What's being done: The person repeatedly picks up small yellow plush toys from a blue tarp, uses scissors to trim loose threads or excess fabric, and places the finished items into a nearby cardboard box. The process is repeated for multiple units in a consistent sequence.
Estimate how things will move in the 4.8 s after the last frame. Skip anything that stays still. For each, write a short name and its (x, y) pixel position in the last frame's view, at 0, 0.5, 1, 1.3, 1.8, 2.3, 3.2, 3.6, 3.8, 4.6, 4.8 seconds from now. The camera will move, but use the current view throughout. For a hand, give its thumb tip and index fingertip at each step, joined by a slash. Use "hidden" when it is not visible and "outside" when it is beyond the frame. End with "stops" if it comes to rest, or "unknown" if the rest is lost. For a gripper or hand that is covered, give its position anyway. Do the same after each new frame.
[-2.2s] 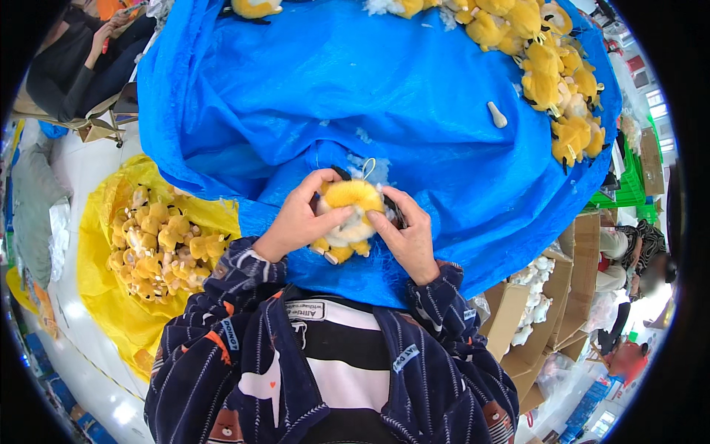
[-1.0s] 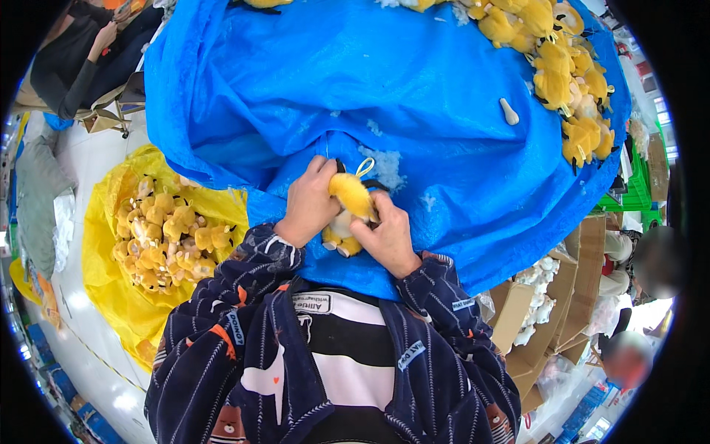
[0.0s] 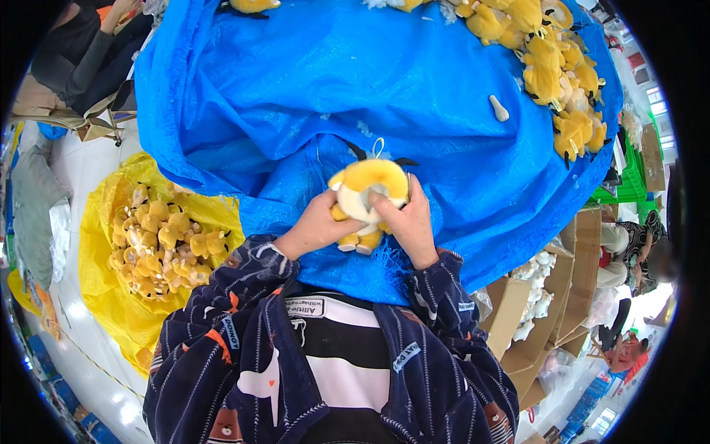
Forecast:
yellow plush toy: (366, 202) (374, 185) (352, 163) (348, 160) (255, 188) hidden hidden hidden hidden hidden hidden
yellow plush toy: (541, 70) (541, 70) (541, 70) (541, 70) (541, 70) (542, 71) (366, 216) (363, 216) (352, 219) (358, 221) (366, 211)
small metal thread scissors: (394, 195) (414, 183) (423, 183) (366, 223) (420, 201) (550, 103) (418, 175) hidden hidden hidden (411, 182)
left hand: (366, 221)/(365, 193) (366, 204)/(366, 176) (353, 182)/(359, 163) (351, 181)/(356, 162) (251, 211)/(264, 169) (250, 187)/(301, 177) (359, 227)/(363, 198) (361, 209)/(361, 182) (353, 210)/(354, 187) (354, 220)/(357, 193) (362, 231)/(366, 196)
right hand: (377, 195)/(387, 182) (389, 180)/(396, 164) (391, 191)/(390, 177) (362, 226)/(364, 207) (402, 195)/(406, 193) (544, 99)/(550, 101) (397, 185)/(385, 178) (378, 205)/(386, 187) (364, 217)/(372, 196) (373, 206)/(377, 194) (381, 197)/(384, 183)

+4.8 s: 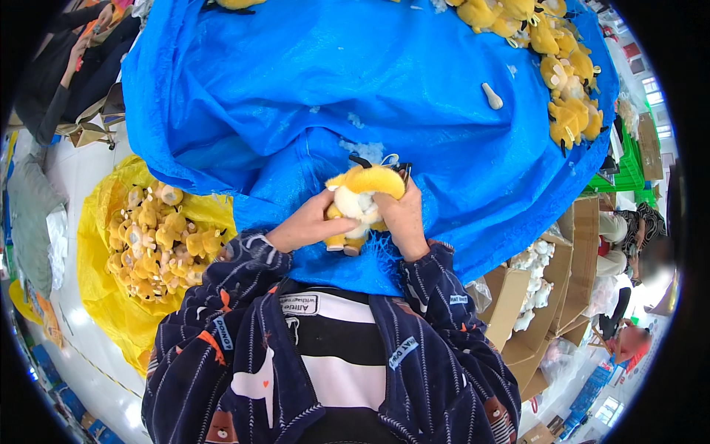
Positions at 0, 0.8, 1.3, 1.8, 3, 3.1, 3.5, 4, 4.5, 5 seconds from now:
yellow plush toy: (359, 205) (332, 163) (333, 165) (107, 244) hidden hidden hidden hidden hidden hidden
yellow plush toy: hidden hidden hidden hidden (374, 15) (359, 20) (296, 25) (301, 50) (341, 171) (344, 205)
small metal thread scissors: (405, 174) (431, 190) (383, 209) (411, 114) (443, 37) (438, 43) (378, 32) (393, 118) (401, 201) hidden
left hand: (355, 226)/(359, 190) (339, 171)/(340, 153) (342, 182)/(337, 159) (163, 259)/(150, 186) (296, 142)/(321, 131) (298, 125)/(321, 113) (277, 62)/(266, 44) (293, 89)/(297, 71) (333, 177)/(337, 150) (343, 203)/(337, 170)
right hand: (374, 190)/(377, 176) (399, 185)/(390, 172) (362, 203)/(374, 208) (373, 109)/(376, 92) outside/(423, 1) (421, 14)/(414, 15) (342, 27)/(365, 15) (335, 83)/(352, 43) (391, 200)/(377, 192) (359, 206)/(369, 178)

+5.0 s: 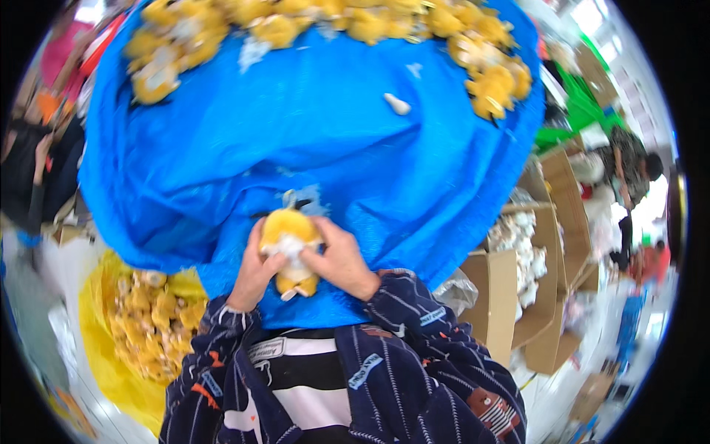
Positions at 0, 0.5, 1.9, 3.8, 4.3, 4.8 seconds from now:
yellow plush toy: (291, 251) (293, 263) (307, 267) (305, 247) (292, 238) (270, 223)
small metal thread scissors: hidden hidden hidden (305, 266) (337, 231) (349, 218)
left hand: (288, 250)/(278, 221) (292, 257)/(293, 239) (302, 253)/(298, 242) (311, 259)/(304, 233) (300, 250)/(297, 224) (273, 230)/(282, 215)
right hand: (303, 249)/(306, 220) (300, 255)/(303, 232) (309, 264)/(315, 247) (302, 273)/(303, 255) (320, 227)/(323, 229) (325, 224)/(318, 220)

